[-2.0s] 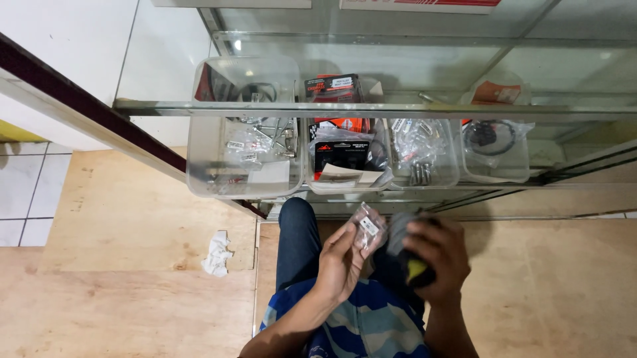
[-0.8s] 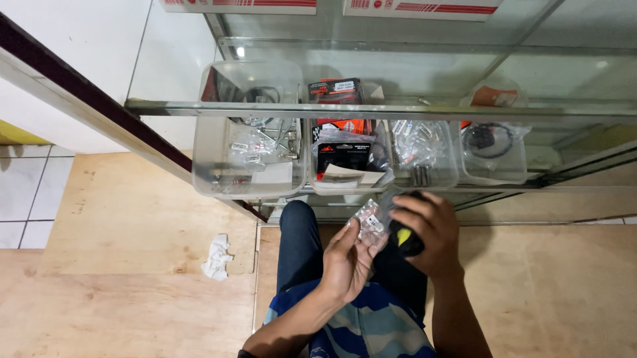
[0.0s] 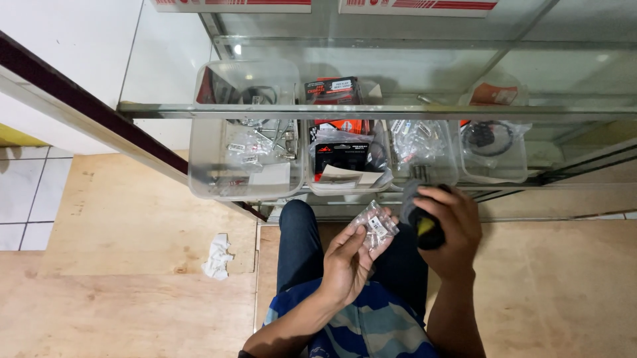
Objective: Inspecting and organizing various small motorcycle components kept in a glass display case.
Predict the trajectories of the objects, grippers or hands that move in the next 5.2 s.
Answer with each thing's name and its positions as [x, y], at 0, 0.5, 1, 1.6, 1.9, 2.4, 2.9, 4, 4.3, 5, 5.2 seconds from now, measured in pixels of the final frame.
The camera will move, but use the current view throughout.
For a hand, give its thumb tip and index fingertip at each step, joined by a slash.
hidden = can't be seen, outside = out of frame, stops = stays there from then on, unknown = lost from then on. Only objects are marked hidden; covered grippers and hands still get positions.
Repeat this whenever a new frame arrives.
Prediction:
small clear plastic bag of metal parts with white label: [375, 226] [379, 229] [362, 231] [361, 217] [373, 222] [376, 225] [378, 208] [376, 218] [376, 223] [386, 260] [382, 255]
bunched gray, black and yellow cloth: [422, 216] [413, 229] [386, 240] [379, 245] [409, 233] [404, 235] [392, 247] [401, 256] [397, 259] [436, 242] [418, 276]
left hand: [362, 227]/[379, 211] [363, 231]/[380, 217] [357, 236]/[371, 227] [352, 223]/[367, 213] [358, 220]/[377, 207] [362, 229]/[377, 216] [368, 231]/[382, 213] [363, 220]/[383, 210] [360, 224]/[385, 214] [390, 269]/[402, 252] [388, 268]/[400, 248]
right hand: [414, 222]/[415, 201] [395, 240]/[400, 220] [368, 246]/[375, 230] [368, 249]/[373, 240] [399, 235]/[404, 224] [392, 240]/[397, 227] [377, 259]/[377, 244] [387, 263]/[397, 242] [387, 273]/[387, 254] [437, 252]/[420, 233] [419, 290]/[402, 279]

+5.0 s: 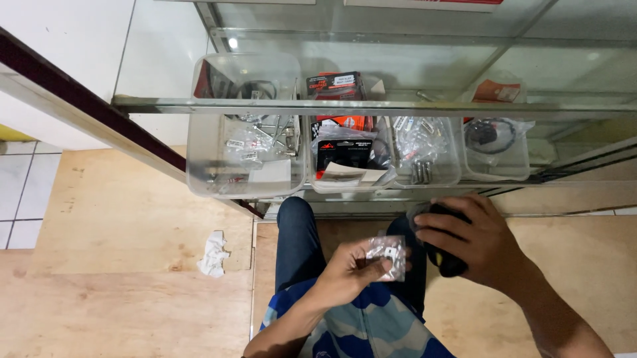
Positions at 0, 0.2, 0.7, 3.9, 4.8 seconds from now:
small clear plastic bag of metal parts with white label: [386, 258] [382, 252] [399, 250] [269, 203] [374, 267]
bunched gray, black and yellow cloth: [437, 239] [419, 274] [446, 277] [445, 326] [411, 274]
left hand: [390, 266]/[402, 249] [387, 266]/[400, 245] [395, 246]/[405, 243] [266, 194]/[284, 176] [351, 255]/[375, 233]
right hand: [438, 249]/[421, 231] [420, 288]/[404, 276] [438, 280]/[434, 265] [440, 322]/[443, 303] [404, 288]/[402, 261]

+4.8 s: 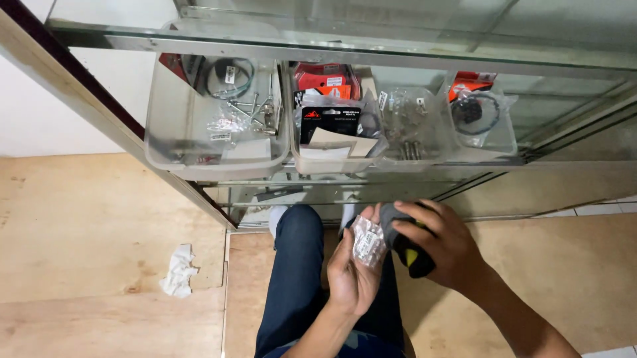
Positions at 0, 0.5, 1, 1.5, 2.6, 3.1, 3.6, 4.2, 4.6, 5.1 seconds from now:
small clear plastic bag of metal parts with white label: [367, 241] [363, 235] [371, 205] [361, 214] [360, 222] [357, 225] stops
bunched gray, black and yellow cloth: [406, 239] [402, 236] [407, 212] [394, 228] [389, 228] [400, 246] [406, 238] [406, 234] [400, 238] [388, 254]
left hand: [344, 229]/[367, 207] [341, 224]/[367, 202] [343, 191]/[380, 171] [334, 198]/[375, 178] [338, 209]/[371, 189] [342, 210]/[364, 189] [341, 213]/[362, 192] [343, 213]/[363, 194] [346, 215]/[367, 195] [344, 216]/[372, 196]
right hand: [400, 255]/[397, 225] [397, 249]/[392, 222] [410, 223]/[394, 201] [392, 234]/[382, 215] [388, 233]/[375, 214] [393, 254]/[384, 235] [401, 250]/[393, 222] [398, 247]/[393, 220] [399, 246]/[386, 224] [383, 274]/[370, 262]

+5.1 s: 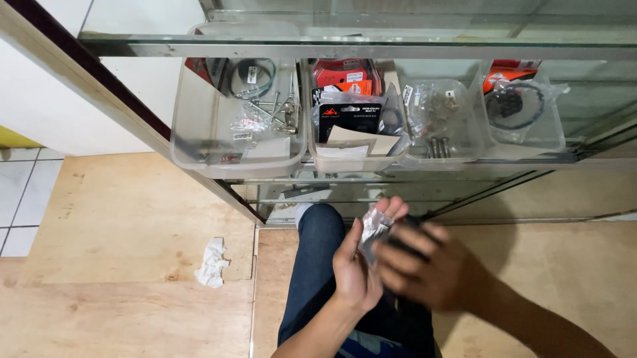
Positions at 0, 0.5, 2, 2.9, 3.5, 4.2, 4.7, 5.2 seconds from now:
small clear plastic bag of metal parts with white label: [373, 231] [366, 230] [366, 227] [367, 227] [358, 228] [365, 224] [371, 235] [373, 238]
bunched gray, black and yellow cloth: [400, 261] [392, 260] [392, 261] [393, 269] [394, 251] [386, 261] [408, 243] [405, 239]
left hand: [356, 219]/[386, 199] [345, 219]/[387, 202] [336, 220]/[376, 199] [337, 219]/[375, 198] [330, 218]/[372, 196] [332, 222]/[377, 199] [335, 224]/[377, 201] [353, 230]/[378, 206]
right hand: [395, 280]/[381, 268] [398, 268]/[378, 254] [394, 270]/[376, 255] [391, 278]/[377, 263] [393, 261]/[383, 251] [386, 267]/[372, 259] [403, 248]/[395, 236] [402, 245]/[387, 233]

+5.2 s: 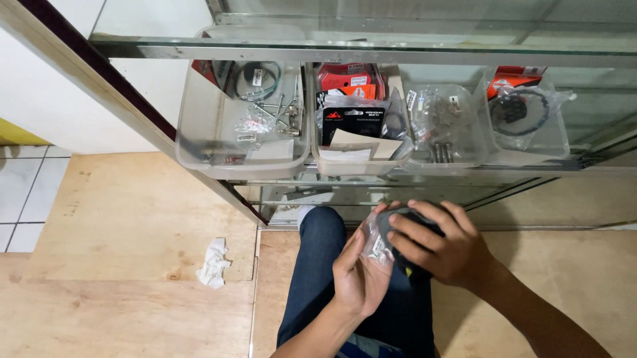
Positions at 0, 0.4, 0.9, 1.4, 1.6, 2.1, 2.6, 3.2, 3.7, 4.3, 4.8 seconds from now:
bunched gray, black and yellow cloth: [409, 241] [397, 262] [420, 257] [416, 240] [408, 258] [415, 239] [414, 245] [396, 288] [392, 280] [393, 266] [407, 255]
left hand: [357, 230]/[382, 206] [351, 227]/[376, 201] [357, 226]/[377, 200] [355, 225]/[379, 200] [344, 223]/[378, 196] [353, 227]/[386, 203] [356, 227]/[395, 210] [344, 228]/[391, 203] [333, 226]/[385, 199] [333, 227]/[382, 197] [331, 232]/[380, 197]
right hand: [406, 246]/[391, 234] [396, 276]/[383, 266] [418, 265]/[405, 251] [413, 247]/[403, 230] [404, 273]/[392, 260] [413, 244]/[400, 230] [416, 248]/[400, 233] [399, 308]/[382, 268] [391, 297]/[380, 259] [394, 281]/[389, 242] [409, 269]/[404, 230]

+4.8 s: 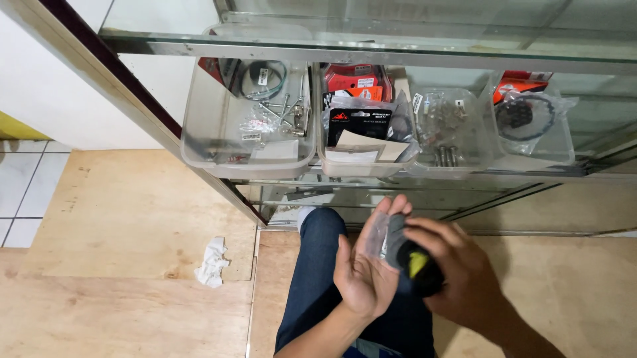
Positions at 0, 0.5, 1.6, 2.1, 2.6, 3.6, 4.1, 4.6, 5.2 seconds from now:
small clear plastic bag of metal parts with white label: [380, 238] [383, 238] [385, 237] [393, 245] [393, 243] [389, 254] [396, 252] [390, 239] [385, 241]
bunched gray, black and yellow cloth: [413, 258] [438, 268] [425, 277] [415, 309] [402, 303] [441, 278] [427, 304] [413, 300] [436, 272]
left hand: [337, 232]/[386, 199] [334, 233]/[386, 199] [337, 233]/[393, 202] [338, 234]/[397, 204] [340, 238]/[397, 206] [355, 243]/[398, 211] [359, 243]/[398, 209] [351, 229]/[392, 199] [353, 234]/[396, 202]
right hand: [414, 272]/[411, 232] [434, 288]/[422, 247] [419, 282]/[407, 253] [407, 310]/[397, 283] [390, 313]/[390, 278] [430, 288]/[428, 255] [417, 309]/[411, 276] [408, 298]/[399, 271] [418, 278]/[425, 247]

